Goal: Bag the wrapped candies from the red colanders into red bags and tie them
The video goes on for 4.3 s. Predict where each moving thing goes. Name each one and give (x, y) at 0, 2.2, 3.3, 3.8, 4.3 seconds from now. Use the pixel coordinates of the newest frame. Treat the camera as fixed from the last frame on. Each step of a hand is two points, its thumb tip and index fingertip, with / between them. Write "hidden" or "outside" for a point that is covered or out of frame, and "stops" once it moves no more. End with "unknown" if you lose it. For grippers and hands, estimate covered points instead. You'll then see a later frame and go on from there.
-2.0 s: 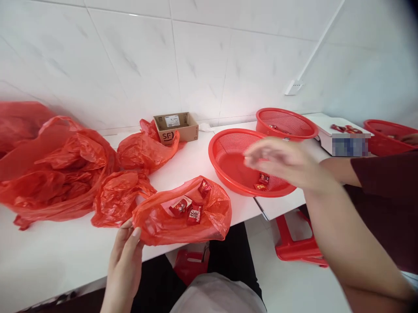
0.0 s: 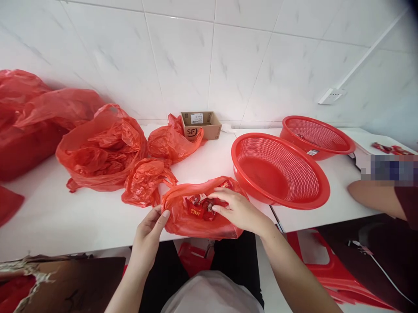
red plastic bag: (201, 210) (189, 217) (185, 205) (196, 192) (209, 211)
left hand: (167, 212)/(169, 209) (176, 130)/(190, 150) (177, 176)/(190, 165) (163, 181)/(180, 176) (198, 189)/(204, 182)
right hand: (216, 205)/(210, 197) (201, 167)/(195, 149) (229, 160)/(226, 164) (240, 140)/(236, 150) (220, 188)/(212, 191)

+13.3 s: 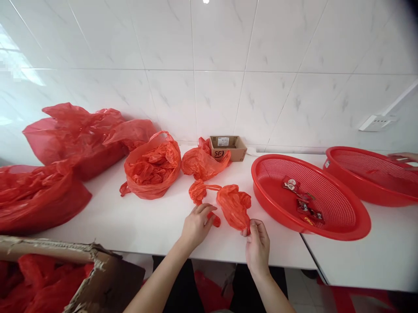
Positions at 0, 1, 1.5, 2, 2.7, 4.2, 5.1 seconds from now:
red plastic bag: (233, 207) (228, 223) (257, 230) (220, 226) (236, 235) (238, 237) (246, 236)
left hand: (209, 213)/(214, 207) (207, 229)/(214, 222) (199, 224)/(197, 217) (209, 212)/(187, 186) (195, 220)/(195, 216) (201, 224)/(216, 219) (213, 241)/(212, 222)
right hand: (253, 222)/(249, 228) (245, 231)/(241, 235) (288, 220)/(287, 227) (230, 259)/(225, 261) (293, 249)/(295, 242) (264, 244)/(252, 229) unknown

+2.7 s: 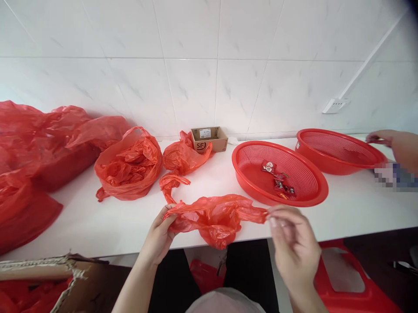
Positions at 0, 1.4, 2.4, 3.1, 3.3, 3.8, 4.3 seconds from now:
red plastic bag: (217, 219) (222, 221) (230, 219) (228, 224) (222, 223) (215, 220) (222, 219)
dark red wrapped candy: (280, 184) (280, 184) hidden (232, 219) (221, 221) stops
dark red wrapped candy: (290, 190) (290, 190) hidden (238, 204) (241, 198) (229, 208) (221, 206)
left hand: (178, 212)/(178, 209) (187, 216)/(201, 209) (198, 229)/(197, 213) (200, 220)/(194, 203) (195, 219)/(188, 202) (189, 219)/(180, 202) (194, 221)/(187, 202)
right hand: (264, 221)/(265, 215) (243, 223)/(233, 212) unknown

